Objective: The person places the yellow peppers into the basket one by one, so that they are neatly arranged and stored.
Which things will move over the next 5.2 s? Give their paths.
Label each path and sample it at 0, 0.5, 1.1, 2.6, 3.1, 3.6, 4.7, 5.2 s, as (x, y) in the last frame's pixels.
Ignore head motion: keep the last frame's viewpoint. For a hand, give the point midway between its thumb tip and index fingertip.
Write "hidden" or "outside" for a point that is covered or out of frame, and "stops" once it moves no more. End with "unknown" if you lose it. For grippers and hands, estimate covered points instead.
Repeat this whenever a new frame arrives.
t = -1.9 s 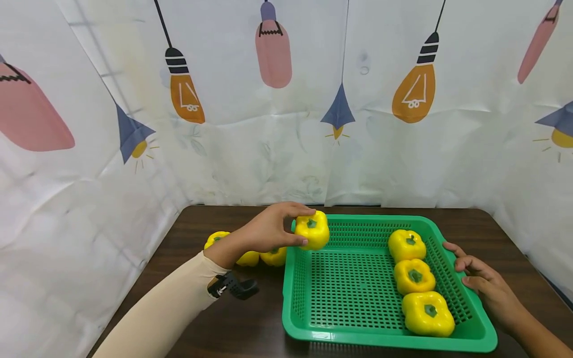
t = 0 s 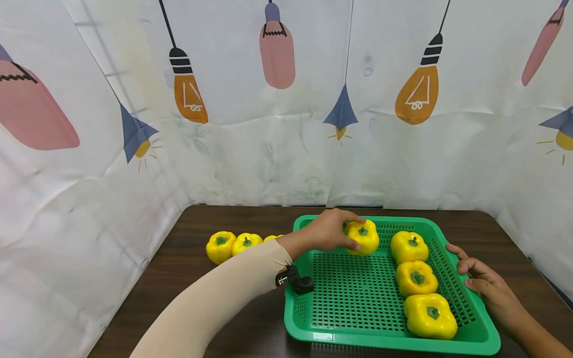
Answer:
yellow bell pepper: (363, 238) (371, 242) (381, 247) stops
left hand: (356, 238) (365, 242) (375, 247) (373, 248) (358, 234) (321, 222) (241, 219) (211, 223)

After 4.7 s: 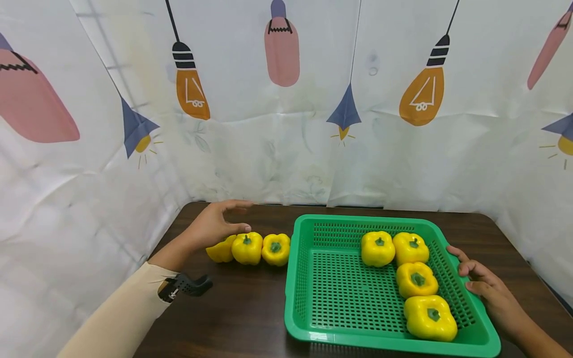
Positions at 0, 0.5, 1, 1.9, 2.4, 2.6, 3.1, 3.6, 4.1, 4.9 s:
yellow bell pepper: (219, 251) (219, 251) (219, 251) (221, 245) (221, 241) (219, 236) (223, 226) (235, 220) (260, 221) (305, 231)
left hand: (242, 217) (212, 221) (206, 236) (207, 242) (205, 238) (202, 234) (206, 222) (219, 216) (246, 217) (294, 229)

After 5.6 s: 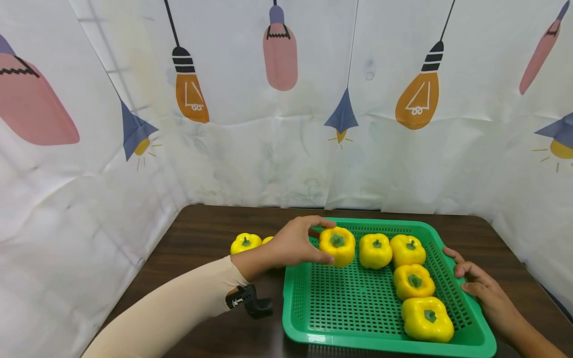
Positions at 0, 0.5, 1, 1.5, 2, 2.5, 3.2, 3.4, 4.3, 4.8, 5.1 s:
yellow bell pepper: (338, 247) (351, 255) (368, 267) (380, 270) (381, 275) (383, 276) (380, 280) stops
left hand: (327, 245) (343, 255) (361, 267) (373, 270) (375, 276) (377, 277) (375, 281) (374, 283) (355, 263) (315, 242) (288, 237)

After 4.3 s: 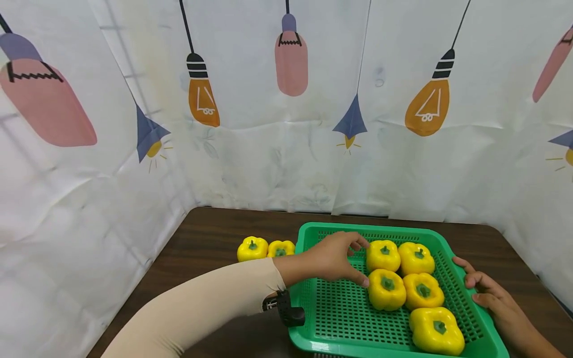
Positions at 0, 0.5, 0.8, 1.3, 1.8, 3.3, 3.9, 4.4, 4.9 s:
yellow bell pepper: (252, 250) (252, 250) (252, 250) (252, 250) (252, 250) (255, 253) (255, 240) (266, 233) (285, 240)
left hand: (363, 269) (323, 247) (296, 241) (263, 236) (239, 235) (239, 250) (237, 238) (248, 231) (270, 236)

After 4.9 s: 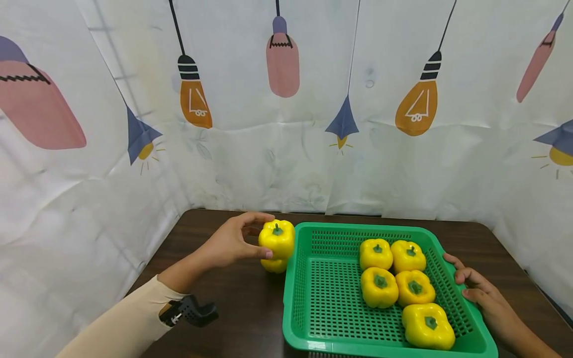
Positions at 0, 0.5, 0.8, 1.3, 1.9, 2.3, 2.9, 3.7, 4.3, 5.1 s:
yellow bell pepper: (277, 240) (304, 252) (319, 264) (340, 286) (362, 309) (373, 318) (388, 324) stops
left hand: (264, 237) (291, 252) (308, 263) (330, 287) (353, 310) (362, 318) (371, 322) (355, 306) (313, 264) (267, 240)

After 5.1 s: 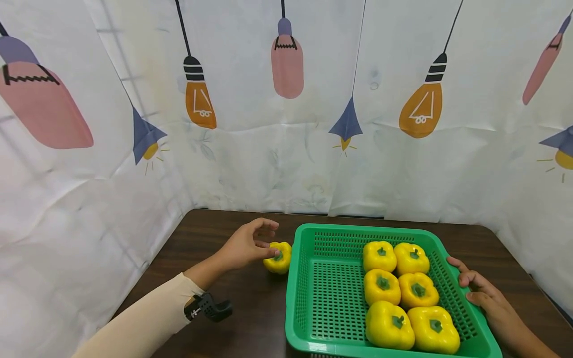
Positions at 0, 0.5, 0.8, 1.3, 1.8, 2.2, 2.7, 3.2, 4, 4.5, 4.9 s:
yellow bell pepper: (278, 259) (278, 259) (278, 258) (278, 257) (276, 241) (283, 234) (302, 237) (323, 253) (345, 282) (348, 295) (348, 304)
left hand: (270, 241) (265, 252) (266, 257) (266, 256) (263, 240) (267, 232) (287, 235) (308, 252) (332, 284) (338, 299) (338, 308)

